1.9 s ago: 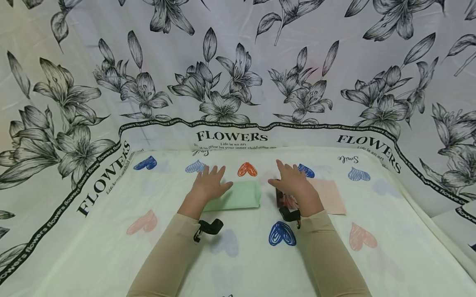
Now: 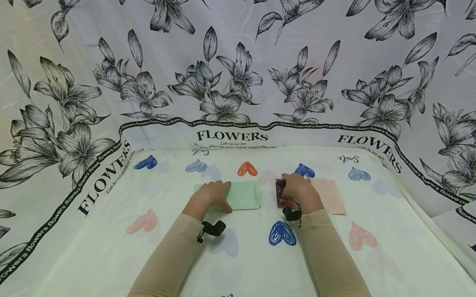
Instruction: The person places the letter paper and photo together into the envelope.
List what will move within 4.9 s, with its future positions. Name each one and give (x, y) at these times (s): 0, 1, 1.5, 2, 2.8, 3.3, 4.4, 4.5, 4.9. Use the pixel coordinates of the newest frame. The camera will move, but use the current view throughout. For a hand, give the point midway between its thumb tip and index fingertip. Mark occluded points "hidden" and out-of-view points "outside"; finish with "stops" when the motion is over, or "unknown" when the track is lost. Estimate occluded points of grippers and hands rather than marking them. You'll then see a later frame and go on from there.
light green envelope: (230, 196) (230, 196) (230, 196) (230, 196) (229, 196) (228, 192) (224, 175) stops
glossy photo: (286, 194) (286, 194) (285, 199) (282, 197) (272, 184) (273, 180) (275, 164) stops
left hand: (226, 198) (226, 199) (226, 199) (226, 198) (227, 198) (226, 193) (223, 176) stops
right hand: (278, 186) (278, 186) (278, 189) (280, 182) (286, 173) (288, 174) (289, 157) stops

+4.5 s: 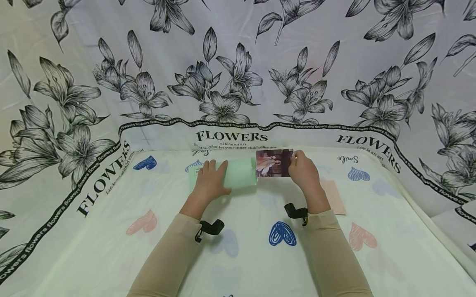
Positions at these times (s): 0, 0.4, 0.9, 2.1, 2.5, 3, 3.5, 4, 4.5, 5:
glossy photo: (275, 163) (273, 164) (273, 165) (270, 171) (271, 171) (270, 170) (269, 168) stops
right hand: (289, 158) (286, 157) (286, 157) (282, 163) (280, 165) (282, 162) (287, 165) (281, 170) stops

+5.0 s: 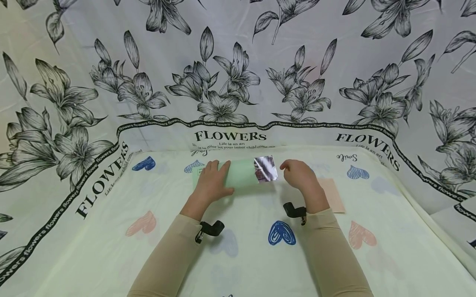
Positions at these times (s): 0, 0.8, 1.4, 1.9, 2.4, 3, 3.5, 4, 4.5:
right hand: (280, 169) (277, 171) (283, 169) (278, 171) (278, 171) (272, 173) (277, 172) (269, 176) (275, 173)

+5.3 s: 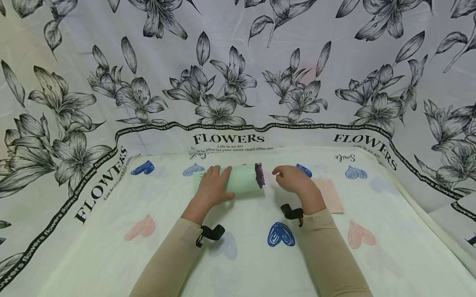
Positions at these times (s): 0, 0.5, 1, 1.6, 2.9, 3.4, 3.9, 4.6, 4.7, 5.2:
right hand: (271, 175) (264, 178) (268, 176) (263, 178) (265, 177) (260, 181) stops

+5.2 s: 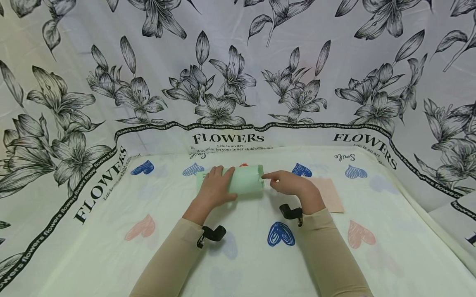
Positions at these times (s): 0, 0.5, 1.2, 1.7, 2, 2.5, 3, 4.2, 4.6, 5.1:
right hand: (261, 181) (261, 182) (265, 181) (269, 179) (273, 178) (283, 175) (297, 173) (317, 176) stops

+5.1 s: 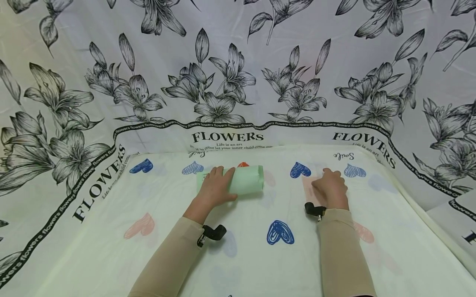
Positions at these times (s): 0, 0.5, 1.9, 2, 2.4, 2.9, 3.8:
pink letter paper: (320, 193) (320, 193) (318, 193) (317, 192) (313, 188) (304, 184) (300, 174)
right hand: (316, 177) (316, 178) (317, 173) (316, 172) (314, 168) stops

